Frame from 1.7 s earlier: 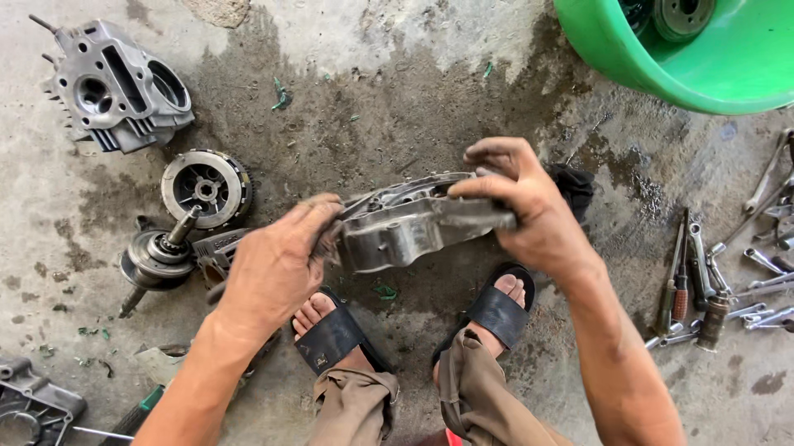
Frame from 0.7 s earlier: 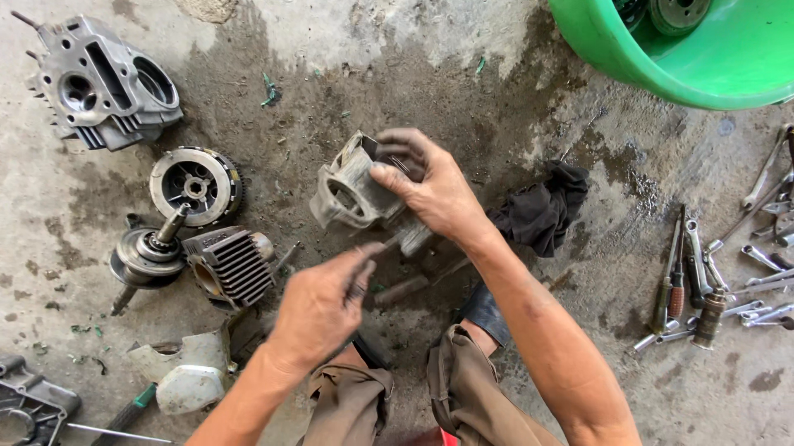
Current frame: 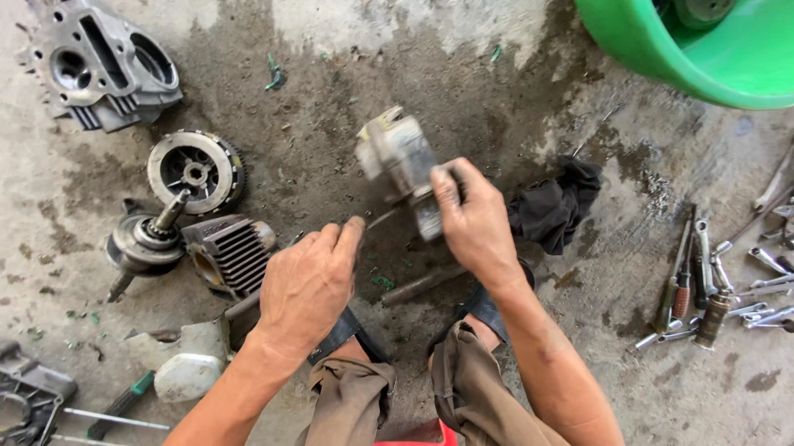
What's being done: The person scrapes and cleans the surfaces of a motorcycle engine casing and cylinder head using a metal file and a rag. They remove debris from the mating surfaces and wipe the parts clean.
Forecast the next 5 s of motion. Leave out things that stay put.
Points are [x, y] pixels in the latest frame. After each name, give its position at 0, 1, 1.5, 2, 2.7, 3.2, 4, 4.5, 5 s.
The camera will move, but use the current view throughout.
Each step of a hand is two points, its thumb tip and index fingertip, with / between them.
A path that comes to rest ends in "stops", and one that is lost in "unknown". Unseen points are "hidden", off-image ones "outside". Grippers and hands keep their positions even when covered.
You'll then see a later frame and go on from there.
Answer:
grey metal engine casing: [407, 171] [415, 179] stops
long metal file: [310, 263] [321, 260] [328, 285] [324, 309] [336, 310] [320, 289] [308, 252] [319, 283] [325, 296]
left hand: [344, 255]/[356, 224] [355, 241]/[368, 218] [369, 257]/[373, 233] [362, 296]/[375, 269] [376, 290]/[380, 268] [372, 280]/[376, 270] [373, 252]/[380, 250] [384, 268]/[389, 269] [386, 283]/[389, 287]
right hand: [434, 172]/[427, 181] [443, 162]/[436, 178] [447, 168]/[437, 186] [450, 163]/[437, 186] [455, 166]/[441, 195] stops

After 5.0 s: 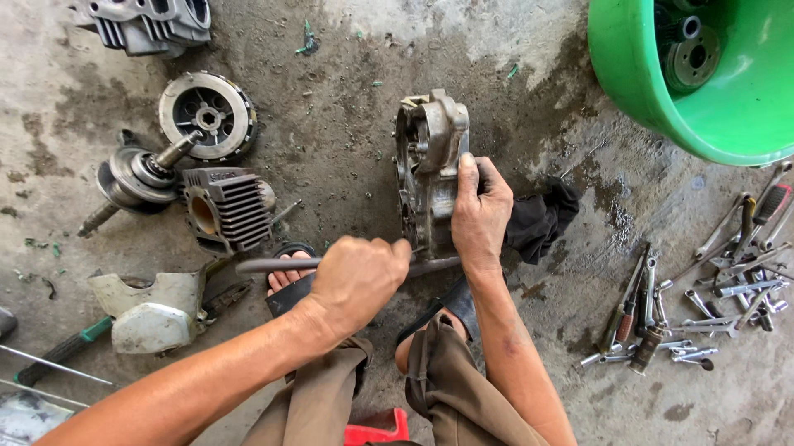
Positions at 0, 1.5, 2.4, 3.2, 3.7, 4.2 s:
long metal file: [325, 261] [322, 259] [323, 259] [338, 228] [328, 233] [323, 231]
left hand: [386, 258]/[387, 264] [382, 256]/[387, 255] [379, 258]/[385, 259] [393, 251]/[392, 263] [386, 250]/[387, 263] [386, 220]/[383, 226]

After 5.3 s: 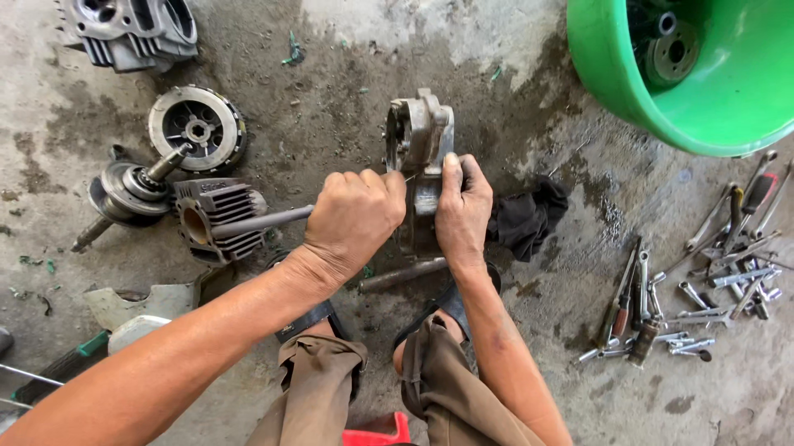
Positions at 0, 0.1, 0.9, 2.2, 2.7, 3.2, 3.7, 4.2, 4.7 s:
grey metal engine casing: [422, 164] [419, 173] [417, 167] [421, 168] [423, 169] [423, 171] [424, 174] [452, 207] [430, 197]
long metal file: [313, 211] [295, 218] [288, 206] [295, 193] [299, 168] [321, 203] [305, 180] [294, 197] [341, 195]
left hand: [372, 185]/[376, 190] [362, 203]/[364, 204] [359, 195]/[364, 194] [384, 186]/[379, 199] [385, 153]/[381, 167] [392, 171]/[387, 189] [340, 169]/[346, 156] [307, 195]/[310, 191] [358, 193]/[353, 194]
right hand: [450, 158]/[438, 183] [452, 161]/[440, 183] [448, 159]/[438, 179] [454, 158]/[441, 183] [452, 158]/[442, 183] [457, 158]/[441, 176] [395, 238]/[457, 192] [449, 243]/[479, 225] [419, 253]/[463, 172]

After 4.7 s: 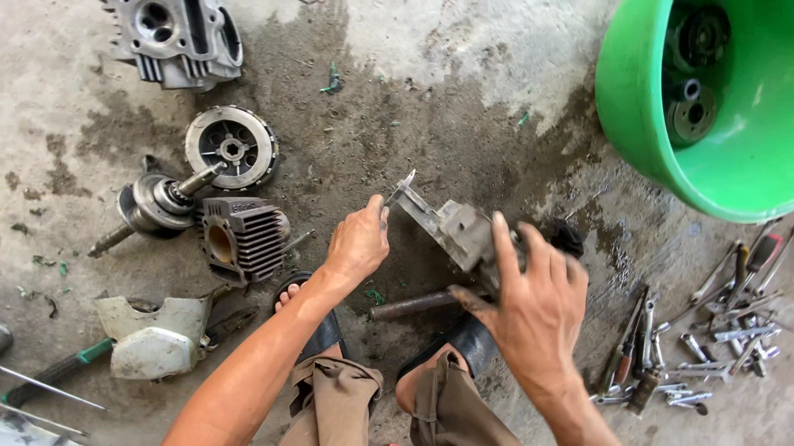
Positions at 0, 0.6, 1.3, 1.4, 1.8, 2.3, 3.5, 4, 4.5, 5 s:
long metal file: [366, 221] [377, 197] [383, 188] [389, 206] [390, 201] [378, 190] [378, 257] [380, 237] [372, 222] [380, 229]
left hand: [383, 220]/[378, 220] [377, 204]/[387, 191] [409, 173]/[398, 191] [406, 194]/[400, 210] [401, 197]/[403, 193] [383, 186]/[388, 179] [418, 231]/[420, 218] [418, 223]/[422, 212] [407, 209]/[414, 207] [412, 227]/[426, 195]
right hand: [448, 292]/[502, 217] [491, 288]/[526, 257] [465, 295]/[498, 271] [467, 292]/[499, 272] [468, 290]/[503, 267] [460, 289]/[495, 262] [478, 277]/[515, 254] [479, 278]/[513, 255] [483, 274]/[518, 252] [485, 274]/[517, 251]

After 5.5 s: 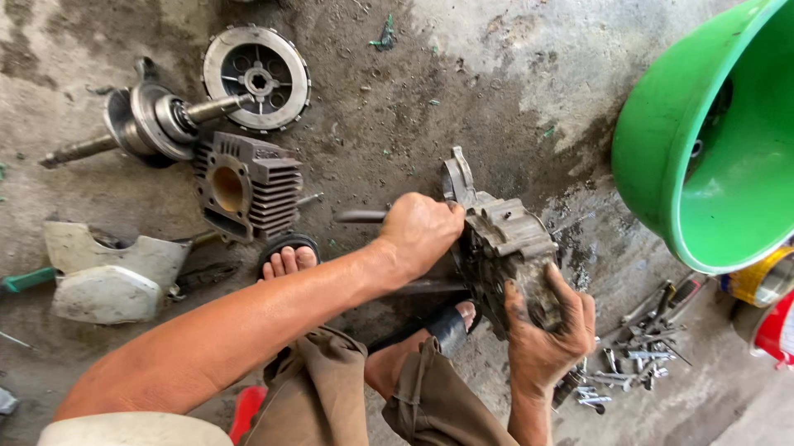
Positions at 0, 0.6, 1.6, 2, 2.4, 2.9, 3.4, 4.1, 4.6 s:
grey metal engine casing: [506, 243] [513, 243] [511, 245] [512, 246] [520, 246] [523, 242] [531, 253] [506, 260] [504, 257]
long metal file: [397, 217] [418, 202] [389, 215] [387, 218] [387, 203] [393, 226] [372, 221] [377, 224] [366, 189]
left hand: [433, 214]/[439, 219] [443, 212]/[440, 220] [433, 220]/[431, 210] [427, 213]/[442, 198] [425, 203]/[446, 184] [424, 234]/[431, 226] [390, 226]/[415, 207] [425, 219]/[430, 220] [399, 189]/[413, 178]
right hand: [517, 284]/[557, 271] [516, 282]/[556, 271] [518, 283]/[558, 270] [519, 286]/[560, 272] [519, 284]/[562, 269] [529, 281]/[572, 264] [545, 293]/[582, 263] [500, 306]/[537, 293] [502, 306]/[540, 293]

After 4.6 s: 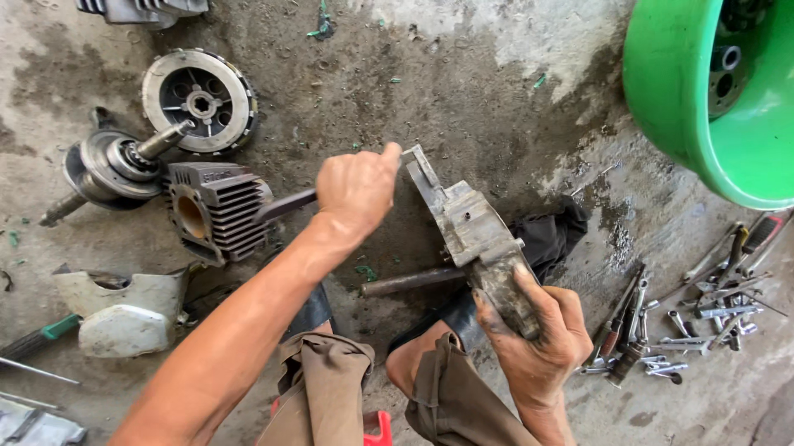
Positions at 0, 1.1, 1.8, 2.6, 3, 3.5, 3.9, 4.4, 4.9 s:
grey metal engine casing: [478, 238] [518, 197] [558, 111] [535, 73] [549, 73] [574, 69] [573, 79] [570, 81] [572, 87]
long metal file: [333, 188] hidden [358, 119] [393, 99] [378, 115] [387, 104] [396, 107] [405, 105] [401, 120]
left hand: [367, 182]/[380, 167] [430, 168]/[452, 138] [409, 97]/[397, 100] [451, 46]/[441, 90] [423, 98]/[423, 108] [460, 80]/[455, 85] [465, 103]/[468, 90] [474, 88]/[468, 87] [468, 95]/[460, 105]
right hand: [484, 293]/[521, 273] [514, 235]/[546, 201] [564, 158]/[626, 87] [555, 113]/[609, 56] [551, 113]/[623, 52] [598, 36]/[644, 51] [593, 51]/[639, 68] [577, 76]/[628, 83] [581, 71]/[632, 88]

